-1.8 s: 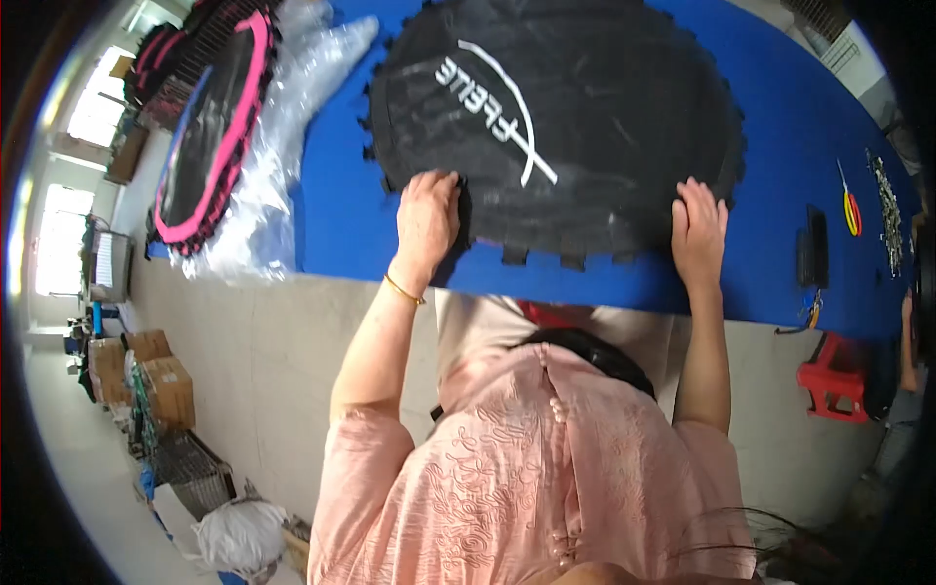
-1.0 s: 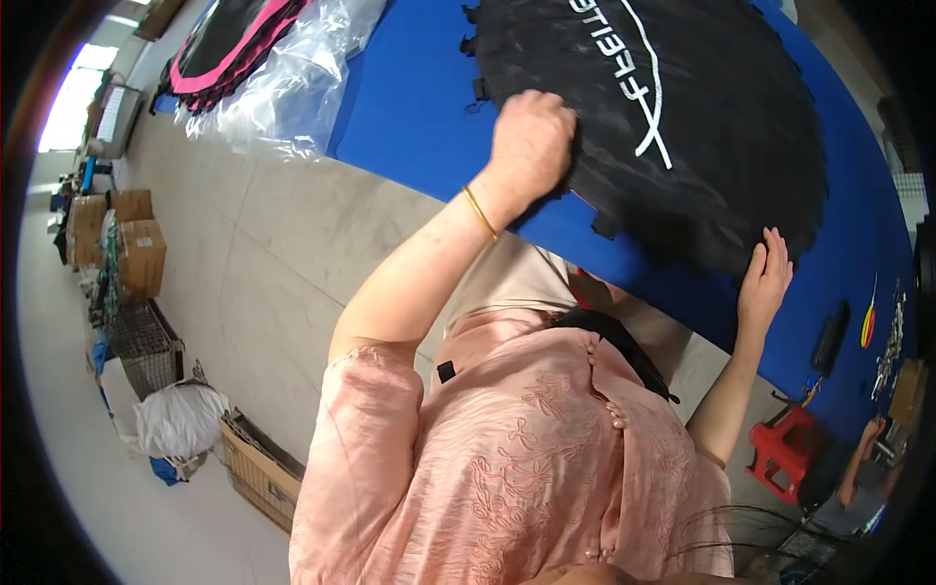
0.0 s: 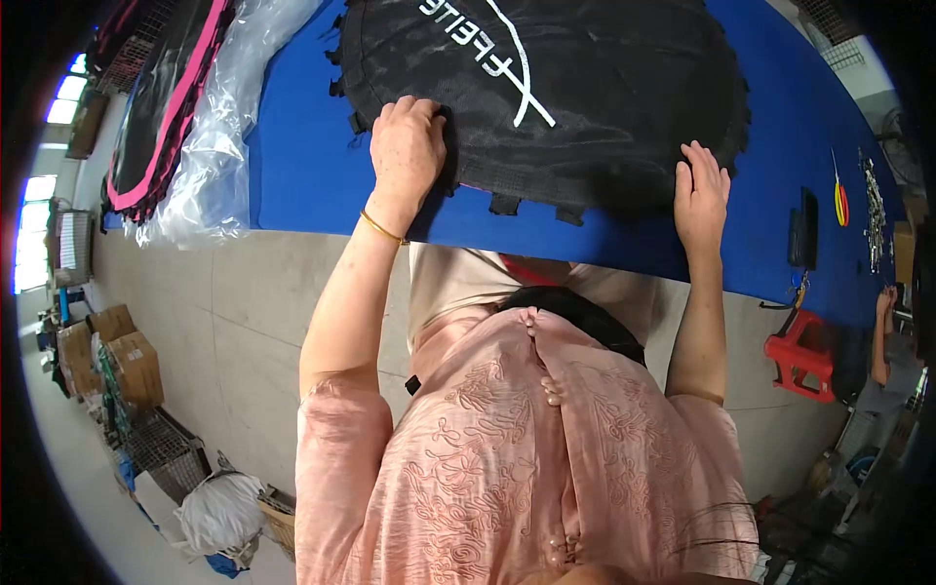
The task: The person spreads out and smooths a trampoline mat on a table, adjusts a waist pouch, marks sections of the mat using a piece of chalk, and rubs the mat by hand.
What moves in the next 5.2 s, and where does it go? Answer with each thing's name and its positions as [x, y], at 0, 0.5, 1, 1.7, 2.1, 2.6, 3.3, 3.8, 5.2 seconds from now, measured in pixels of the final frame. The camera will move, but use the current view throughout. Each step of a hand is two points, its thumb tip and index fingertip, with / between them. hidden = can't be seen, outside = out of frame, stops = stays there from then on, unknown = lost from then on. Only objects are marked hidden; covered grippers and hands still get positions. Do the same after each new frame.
left hand: [439, 121]/[438, 114] [444, 183]/[439, 176] [480, 315]/[479, 318] [483, 332]/[480, 324] [489, 322]/[495, 322] [480, 321]/[488, 319] [487, 321]/[494, 320] [498, 321]/[513, 312] [519, 283]/[521, 276]
right hand: [683, 164]/[686, 147] [684, 165]/[686, 147] [693, 224]/[684, 206] [636, 363]/[624, 358] [639, 318]/[636, 316] [522, 333]/[518, 318] [519, 335]/[524, 319] [516, 338]/[525, 322] [515, 330]/[519, 321]

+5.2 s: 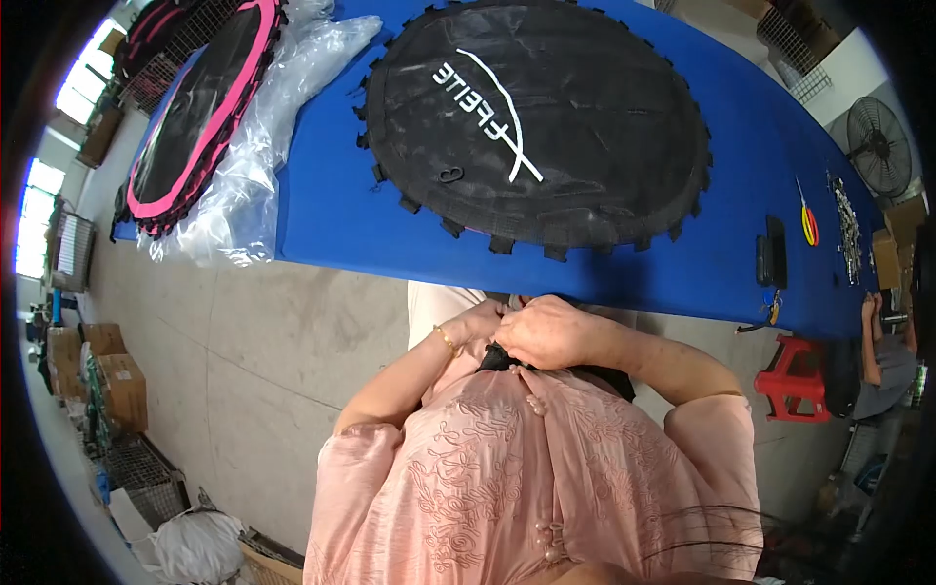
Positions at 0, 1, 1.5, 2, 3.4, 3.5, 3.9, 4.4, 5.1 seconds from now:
small black plastic hook: [450, 174] [537, 207] [579, 225] [605, 217] [600, 213] [586, 208] [541, 189] [576, 200] [601, 211]
left hand: [512, 331]/[513, 325] [517, 231]/[509, 199] [579, 246]/[576, 214] [599, 233]/[603, 205] [532, 229]/[516, 192] [532, 230]/[516, 193] [532, 230]/[516, 193] [533, 232]/[516, 193] [532, 232]/[539, 205]
right hand: [511, 352]/[515, 346] [647, 204]/[646, 190] [647, 204]/[648, 188] [639, 215]/[638, 203] [612, 218]/[611, 206] [595, 211]/[595, 198] [551, 192]/[554, 177] [584, 202]/[589, 188] [602, 215]/[611, 203]

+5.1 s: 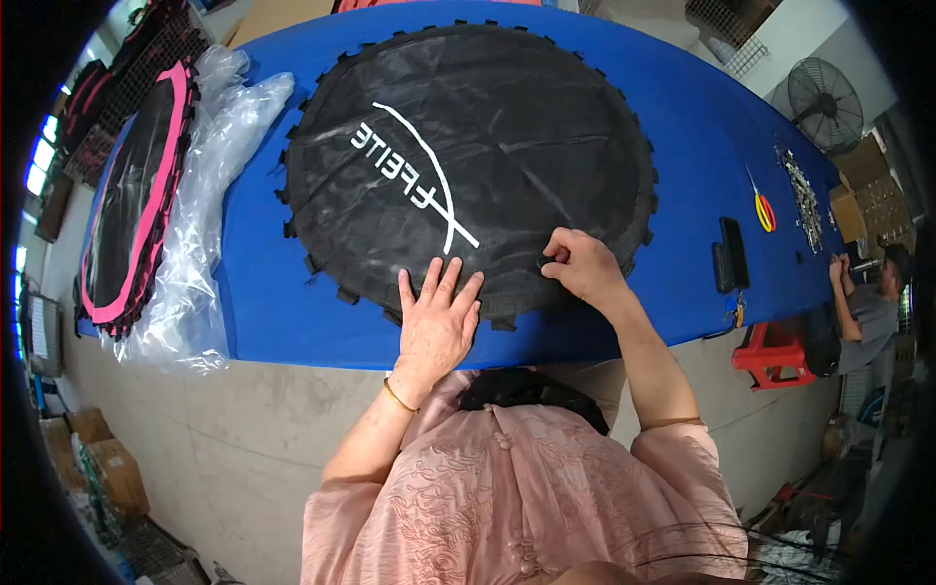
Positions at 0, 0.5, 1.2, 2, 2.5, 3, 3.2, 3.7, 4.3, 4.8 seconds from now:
small black plastic hook: [544, 262] [493, 250] [523, 270] [494, 247] [587, 226] [556, 236] [531, 268] [505, 278] [524, 270] [499, 244]
right hand: [546, 268]/[553, 254] [500, 254]/[505, 239] [527, 278]/[533, 261] [500, 250]/[505, 236] [585, 231]/[594, 222] [553, 242]/[559, 231] [539, 275]/[544, 260] [514, 285]/[518, 269] [529, 274]/[531, 257] [506, 248]/[512, 233]

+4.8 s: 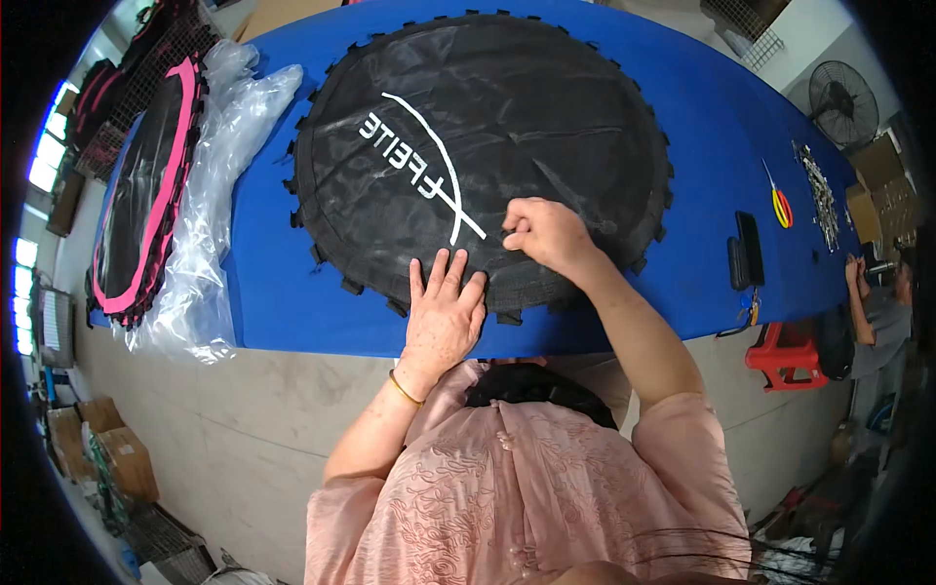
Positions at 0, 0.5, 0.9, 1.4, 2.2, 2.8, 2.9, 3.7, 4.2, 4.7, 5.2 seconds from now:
small black plastic hook: [507, 234] [524, 263] [545, 259] [548, 258] [498, 245] [524, 270] [554, 261] stops
right hand: [514, 239]/[521, 223] [532, 271]/[539, 253] [551, 268]/[555, 249] [554, 265]/[557, 247] [507, 249]/[512, 234] [530, 272]/[533, 257] [556, 266]/[559, 251] [560, 264]/[565, 247] [563, 267]/[568, 249] [570, 263]/[576, 247] [572, 266]/[577, 251]

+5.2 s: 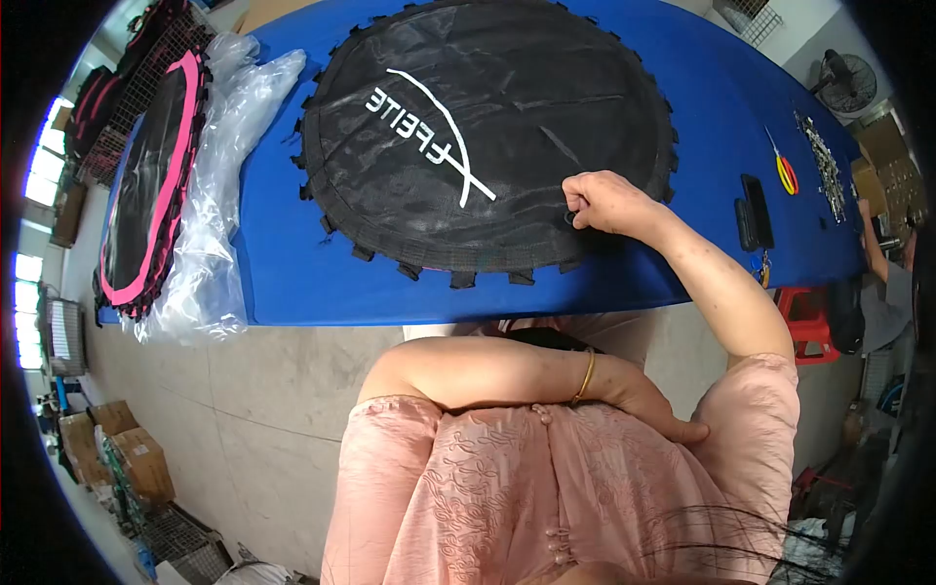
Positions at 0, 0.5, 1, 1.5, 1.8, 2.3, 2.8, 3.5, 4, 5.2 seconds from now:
small black plastic hook: [570, 218] [570, 219] [544, 228] [517, 208] [491, 196] [373, 198] [441, 209] [523, 233] [534, 198] [560, 196]
left hand: [706, 440]/[661, 457] [708, 455]/[659, 483] [702, 460]/[647, 473] [687, 431]/[633, 438] [517, 316]/[522, 306] [397, 259]/[383, 233] [396, 258]/[384, 234] [436, 253]/[384, 231] stops
right hand: [582, 224]/[586, 208] [582, 224]/[587, 208] [555, 233]/[558, 215] [527, 211]/[531, 193] [499, 205]/[499, 189] [381, 201]/[379, 186] [449, 213]/[448, 195] [532, 241]/[537, 223] [536, 206]/[544, 193] [560, 201]/[566, 189]

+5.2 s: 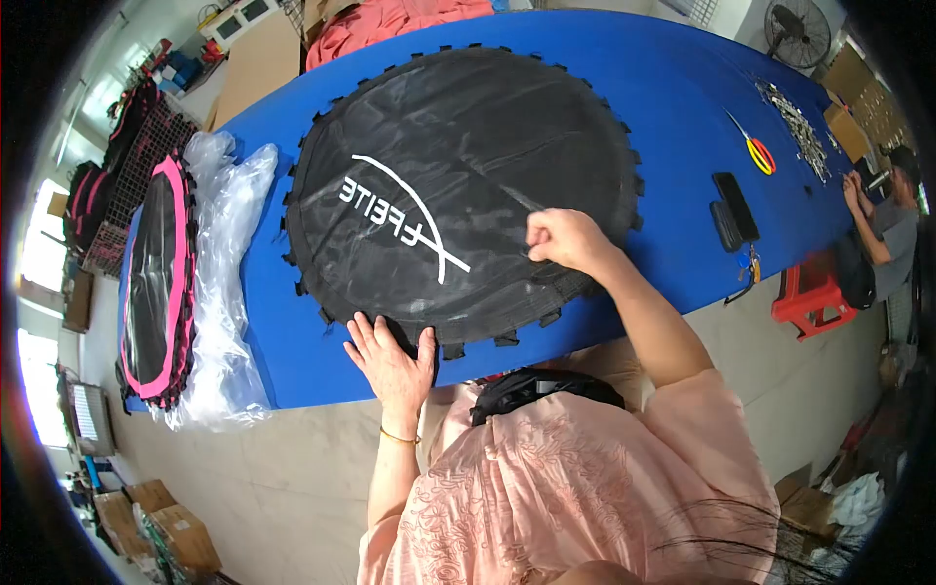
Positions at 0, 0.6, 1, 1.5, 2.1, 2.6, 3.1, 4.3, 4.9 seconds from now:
small black plastic hook: [531, 252] [522, 288] [481, 305] [479, 270] [494, 297] [494, 267] [558, 228] [548, 256] [565, 255]
right hand: [532, 257]/[535, 243] [528, 295]/[530, 279] [491, 306]/[493, 291] [489, 272]/[492, 258] [504, 298]/[507, 285] [499, 272]/[502, 259] [559, 237]/[562, 225] [545, 266]/[549, 251] [566, 262]/[569, 248]

